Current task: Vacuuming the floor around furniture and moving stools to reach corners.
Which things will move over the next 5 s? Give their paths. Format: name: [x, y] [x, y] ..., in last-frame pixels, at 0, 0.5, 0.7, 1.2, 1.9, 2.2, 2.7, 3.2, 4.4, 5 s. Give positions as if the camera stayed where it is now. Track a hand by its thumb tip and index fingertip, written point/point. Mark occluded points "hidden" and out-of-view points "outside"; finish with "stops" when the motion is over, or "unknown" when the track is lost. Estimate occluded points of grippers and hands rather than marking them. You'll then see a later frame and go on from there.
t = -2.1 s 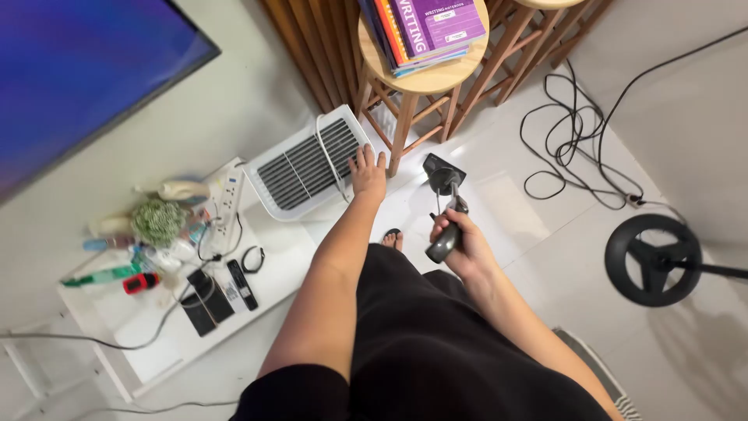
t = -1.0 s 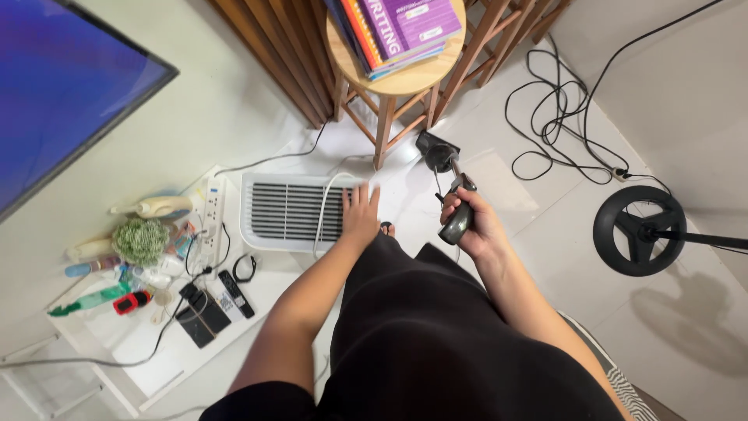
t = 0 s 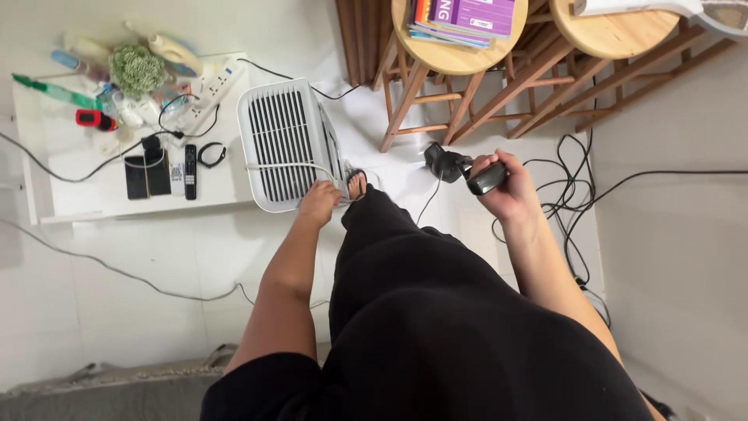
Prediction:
white air purifier with grille: [288, 146] [288, 149] [284, 146] [284, 163] [259, 248] [251, 265] [234, 285] [235, 286] [232, 293] [232, 293]
black stick vacuum cleaner: [463, 167] [472, 161] [453, 163] [446, 165] [420, 194] [391, 217] [355, 191] [334, 187] [327, 258] [263, 226]
left hand: [331, 201]/[336, 201] [324, 209]/[337, 196] [319, 187]/[318, 158] [318, 221]/[307, 188] [343, 221]/[335, 203] [330, 255]/[323, 241] [315, 282]/[310, 264] [324, 285]/[317, 263] [368, 281]/[347, 243] [284, 273]/[280, 252]
right hand: [500, 150]/[500, 159] [512, 132]/[513, 142] [473, 142]/[474, 149] [465, 150]/[463, 156] [425, 197]/[423, 202] [400, 232]/[401, 235] [375, 225]/[376, 227] [356, 229]/[361, 231] [371, 287]/[377, 292] [260, 244]/[264, 253]

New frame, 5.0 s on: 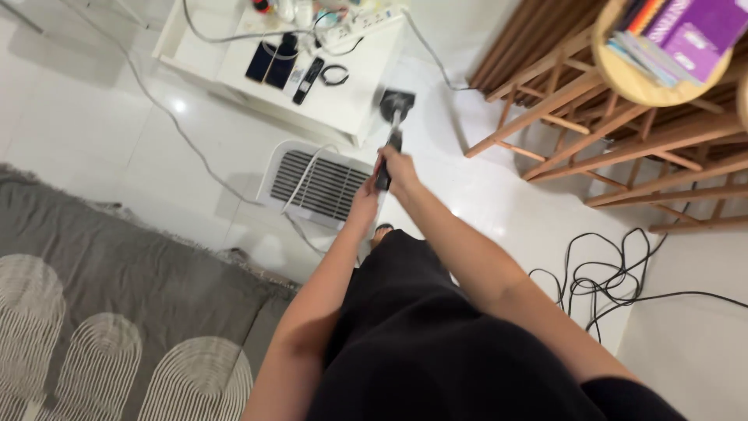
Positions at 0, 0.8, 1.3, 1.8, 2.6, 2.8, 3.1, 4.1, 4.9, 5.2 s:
black stick vacuum cleaner: [394, 133] [392, 85] [427, 183] [431, 118] [433, 128] [432, 120] [437, 114] [448, 177] [455, 162] [463, 100]
left hand: [376, 189]/[380, 170] [356, 174]/[355, 157] [452, 227]/[433, 218] [429, 167]/[414, 148] [433, 179]/[426, 182] [425, 178]/[422, 172] [433, 165]/[429, 162] [467, 229]/[458, 232] [460, 211]/[446, 209] [451, 152]/[439, 146]
right hand: [381, 148]/[379, 158] [385, 109]/[385, 116] [433, 239]/[429, 246] [416, 152]/[413, 161] [413, 175]/[419, 181] [410, 167]/[414, 170] [417, 153]/[420, 155] [443, 220]/[437, 226] [443, 203]/[439, 210] [449, 127]/[446, 136]

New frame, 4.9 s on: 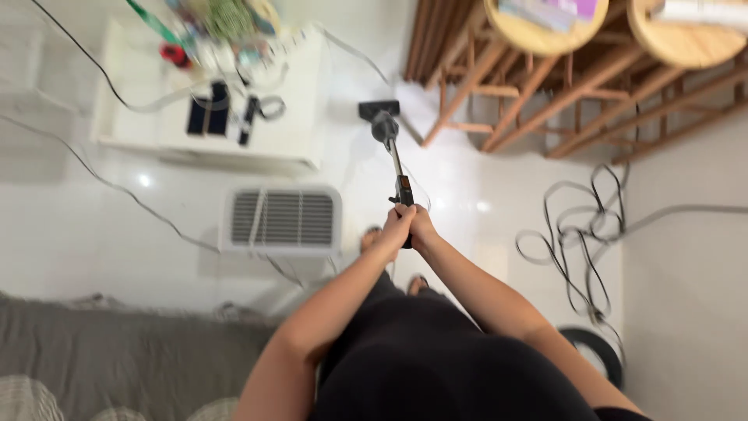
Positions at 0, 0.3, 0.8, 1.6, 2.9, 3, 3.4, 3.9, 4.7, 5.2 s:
black stick vacuum cleaner: [396, 161] [386, 102] [405, 138] [410, 156] [367, 98] [368, 99] [365, 135] [361, 124] [376, 125] [419, 212]
left hand: [415, 205]/[404, 207] [387, 153]/[378, 150] [417, 202]/[410, 191] [421, 223]/[417, 210] [376, 152]/[370, 147] [379, 158]/[371, 156] [377, 203]/[377, 199] [375, 187]/[373, 185] [391, 185]/[390, 187] [455, 278]/[465, 288]
right hand: [397, 203]/[396, 211] [382, 130]/[382, 140] [408, 181]/[408, 189] [411, 201]/[411, 207] [367, 133]/[367, 139] [367, 133]/[367, 139] [369, 178]/[369, 186] [364, 164]/[365, 170] [378, 164]/[379, 173] [448, 266]/[447, 262]

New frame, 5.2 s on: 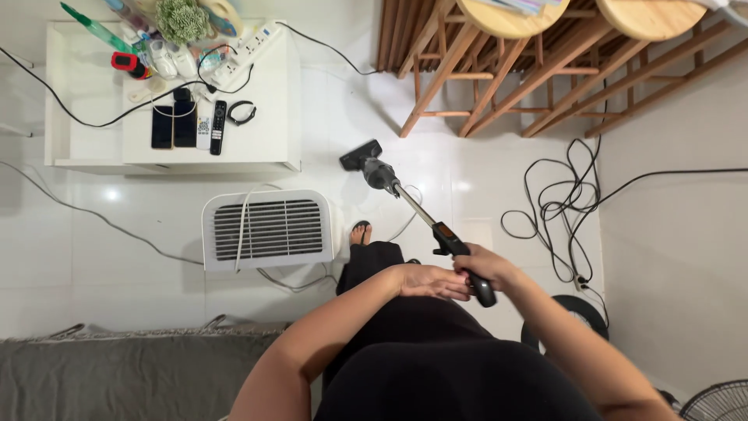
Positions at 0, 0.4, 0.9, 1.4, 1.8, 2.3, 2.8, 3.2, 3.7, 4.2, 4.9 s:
black stick vacuum cleaner: [418, 210] [378, 175] [343, 120] [449, 230] [514, 268] [524, 185] [540, 110] [556, 92] [557, 100] [546, 141] [517, 199]
round wooden bar stool: [493, 33] [493, 33] [493, 33] [493, 33] [493, 33] [493, 33] [499, 0] outside outside [423, 57] [355, 120]
stack of notebooks with purple cover: [517, 6] [517, 6] [517, 6] [517, 6] [517, 6] [517, 6] [517, 6] outside outside [444, 21] [351, 80]
left hand: [465, 277]/[473, 283] [410, 227]/[414, 237] [365, 185]/[361, 180] [484, 271]/[479, 282] [532, 310]/[523, 321] [492, 186]/[489, 193] [474, 46]/[473, 54] [483, 14]/[485, 19] [443, 29]/[443, 24] [404, 95]/[400, 82] [361, 151]/[349, 129]
right hand: [454, 263]/[451, 258] [398, 213]/[399, 220] [349, 155]/[353, 162] [480, 286]/[477, 289] [530, 324]/[527, 329] [550, 230]/[545, 238] [566, 113]/[556, 118] [597, 108]/[584, 115] [594, 122]/[583, 124] [591, 167]/[566, 158] [556, 244]/[536, 238]

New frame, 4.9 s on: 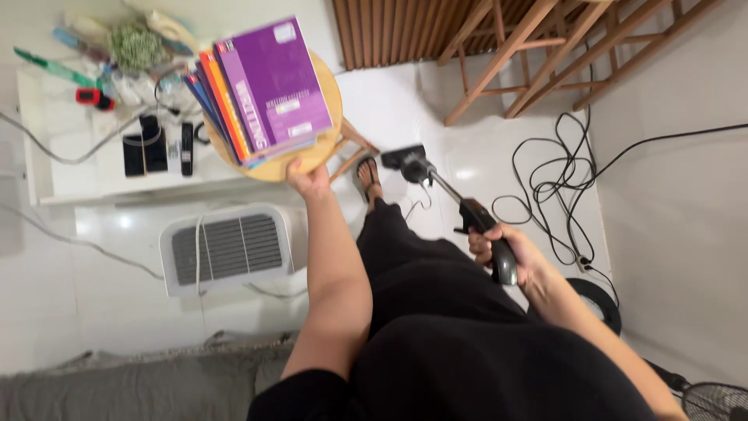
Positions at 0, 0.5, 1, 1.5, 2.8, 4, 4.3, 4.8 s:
black stick vacuum cleaner: [450, 193] [415, 126] [437, 155] [447, 169] [393, 113] [469, 230] [461, 217] [490, 239]
round wooden bar stool: [286, 131] [271, 107] [276, 104] [271, 102] [272, 88] stops
stack of notebooks with purple cover: [264, 94] [249, 74] [259, 55] [252, 48] [225, 46] [230, 51] stops
left hand: [300, 161]/[288, 141] [286, 138]/[282, 128] [295, 127]/[283, 136] [285, 118]/[275, 134] [291, 59]/[281, 41] [330, 149]/[306, 111] [357, 146]/[319, 117] [383, 203]/[368, 185]
right hand: [491, 236]/[475, 232] [430, 170]/[424, 168] [474, 203]/[471, 207] [485, 218]/[483, 216] [426, 155]/[413, 160] [524, 292]/[510, 287] [503, 268]/[493, 267] [537, 295]/[532, 301]

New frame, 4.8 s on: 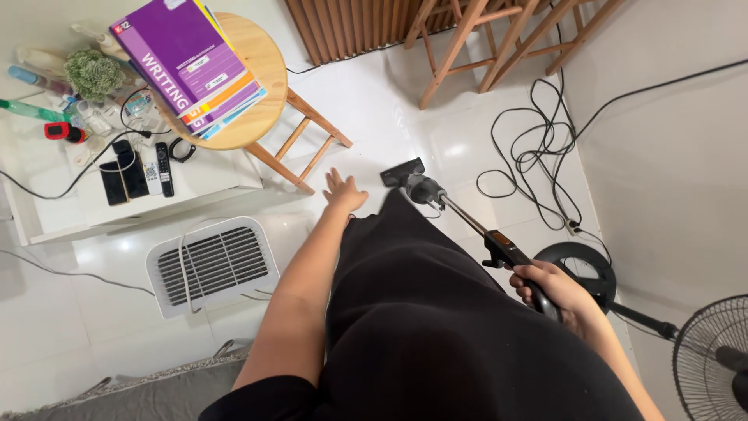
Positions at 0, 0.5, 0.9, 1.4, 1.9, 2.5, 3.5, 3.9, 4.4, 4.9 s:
black stick vacuum cleaner: [467, 219] [413, 132] [399, 118] [394, 96] [386, 59] [422, 171] [425, 127] [433, 148] [506, 239] [515, 173]
left hand: [365, 195]/[348, 178] [401, 194]/[395, 176] [387, 183]/[385, 156] [380, 188]/[389, 166] [361, 187]/[364, 172] [427, 227]/[434, 198] [426, 198]/[430, 161] [444, 214]/[453, 179] [520, 308]/[524, 286] [532, 234]/[522, 208]
right hand: [517, 267]/[513, 274] [431, 166]/[429, 173] [417, 161]/[415, 170] [421, 139]/[424, 150] [417, 89]/[421, 95] [449, 224]/[453, 232] [432, 170]/[432, 178] [443, 195]/[443, 201] [521, 302]/[515, 309] [520, 225]/[517, 231]

